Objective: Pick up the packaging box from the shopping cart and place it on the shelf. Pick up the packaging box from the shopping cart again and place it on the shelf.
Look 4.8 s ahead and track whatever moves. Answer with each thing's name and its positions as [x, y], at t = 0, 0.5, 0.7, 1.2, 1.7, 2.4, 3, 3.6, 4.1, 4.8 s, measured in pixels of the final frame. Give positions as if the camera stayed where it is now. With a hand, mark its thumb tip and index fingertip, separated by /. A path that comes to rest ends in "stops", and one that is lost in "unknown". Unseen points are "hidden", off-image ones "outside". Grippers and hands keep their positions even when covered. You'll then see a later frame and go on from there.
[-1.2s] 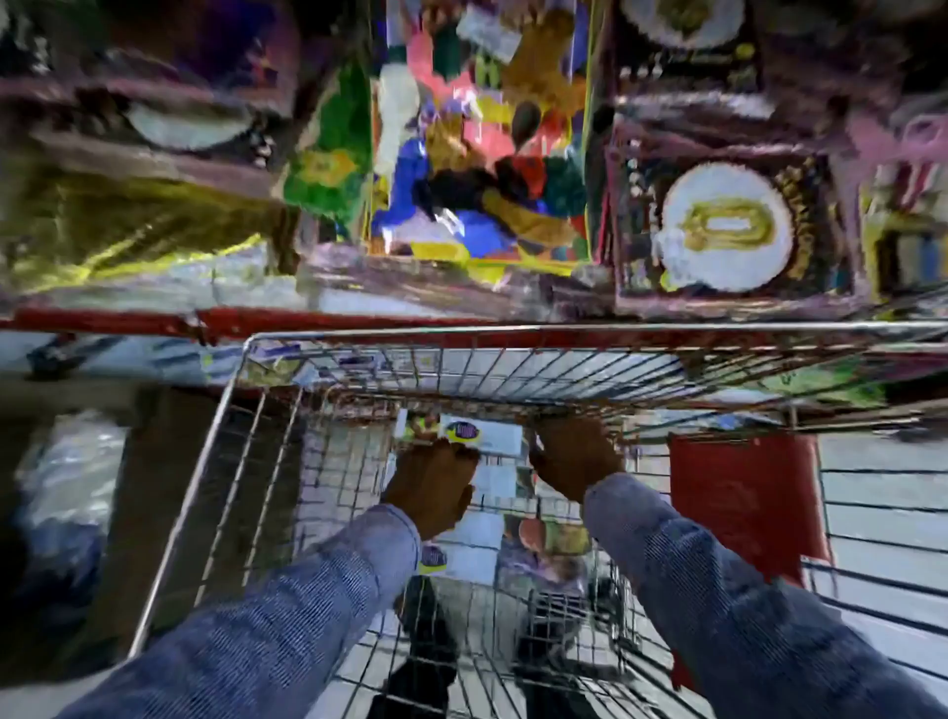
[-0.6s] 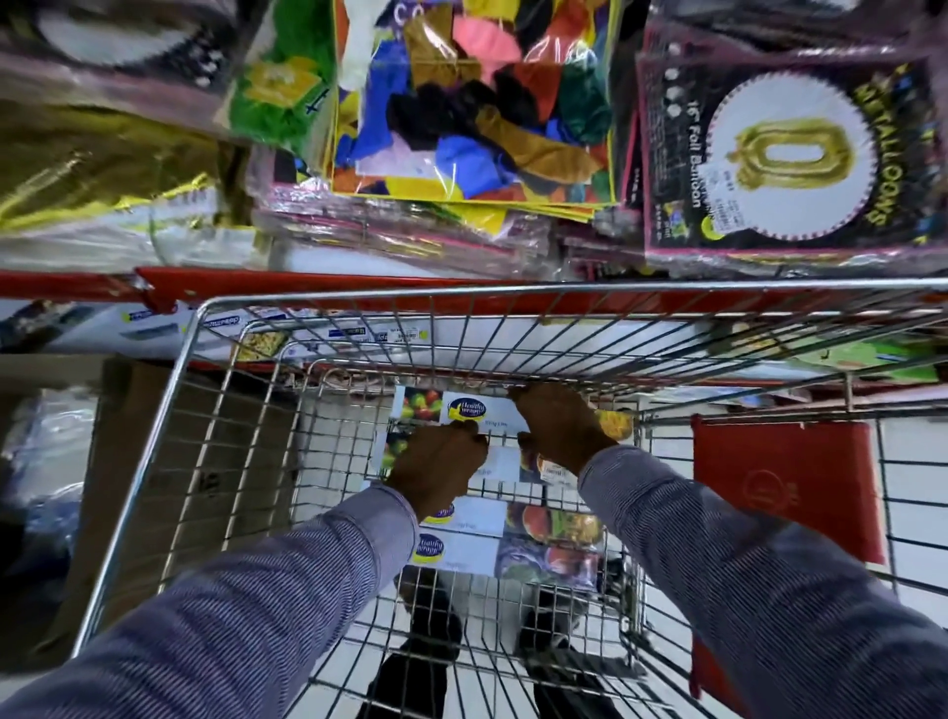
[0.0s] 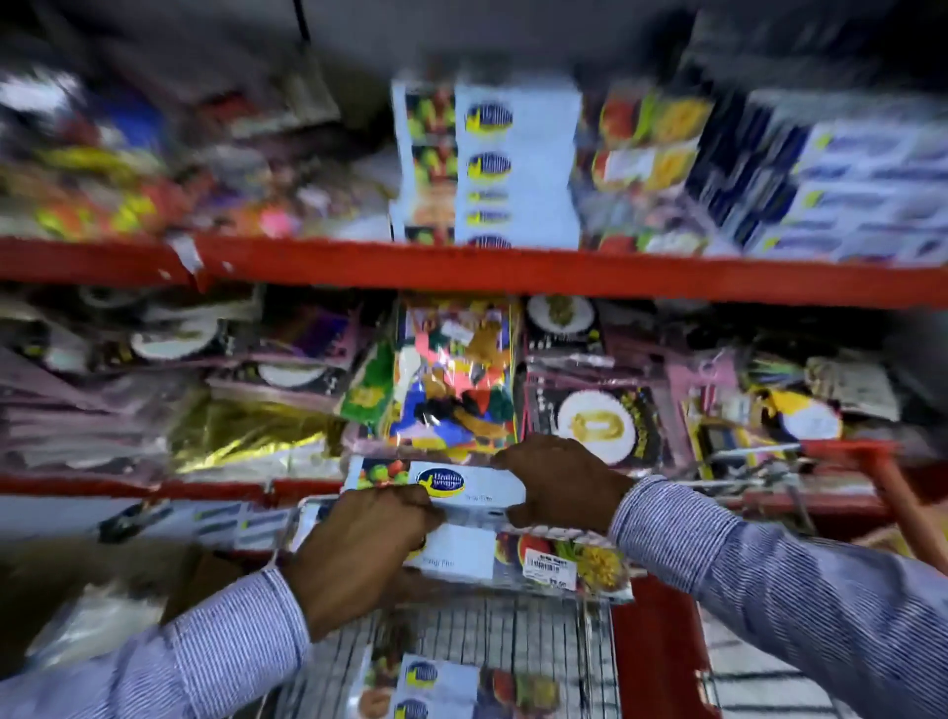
light blue cling film box: [489, 489] [532, 216] [569, 168] [546, 147] [552, 147] [550, 163] stops
light blue cling film box: [467, 551] [517, 344] [537, 302] [496, 310] [518, 223] [541, 203] [546, 204] stops
light blue cling film box: [464, 685] [464, 685] [464, 685] [464, 685] [464, 685] [464, 685] [464, 685] [464, 685] [464, 685] [448, 671]
left hand: [432, 588]/[430, 540] [472, 384]/[488, 285] [481, 332]/[491, 245] [450, 330]/[455, 251] [513, 233]/[522, 164] [510, 189]/[515, 171] [505, 193]/[516, 178] [500, 316]/[504, 231] [429, 600]/[426, 569] outside
right hand: [505, 517]/[496, 466] [570, 254]/[545, 177] [575, 194]/[565, 129] [557, 181]/[551, 133] [575, 160]/[562, 151] [582, 165]/[570, 160] [587, 175]/[569, 164] [570, 250]/[572, 171] [533, 540]/[520, 506] [474, 692]/[468, 649]

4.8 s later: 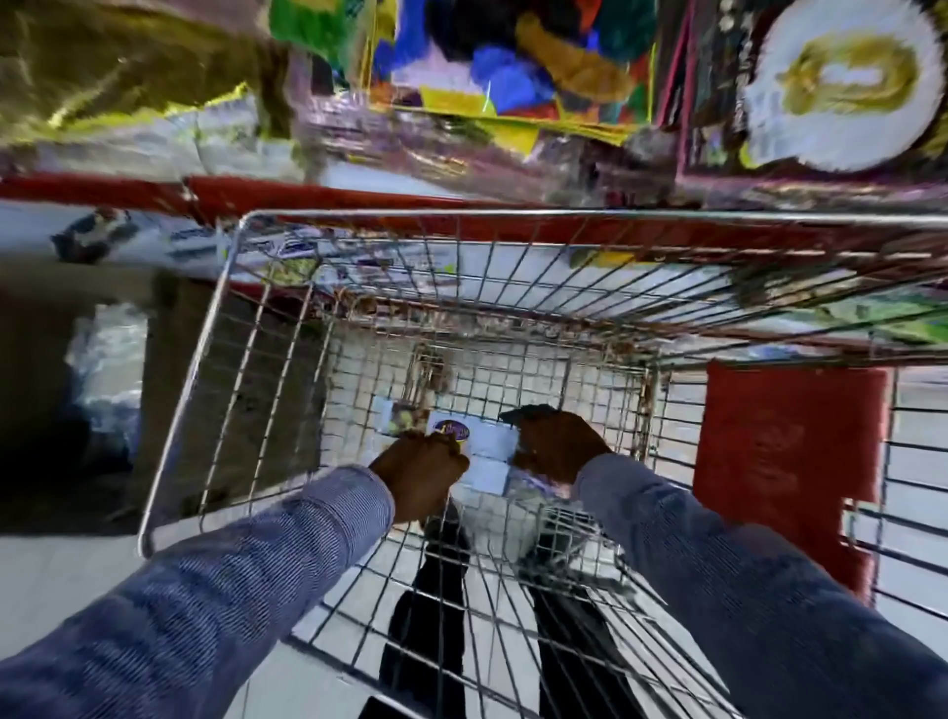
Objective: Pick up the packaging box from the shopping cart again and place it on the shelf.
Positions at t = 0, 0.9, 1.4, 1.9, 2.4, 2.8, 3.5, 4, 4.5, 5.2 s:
light blue cling film box: [483, 436] [510, 379] hidden hidden hidden hidden hidden hidden hidden hidden
left hand: [433, 486]/[440, 479] [440, 490]/[450, 444] unknown
right hand: [513, 458]/[508, 413] [534, 414]/[531, 366] unknown

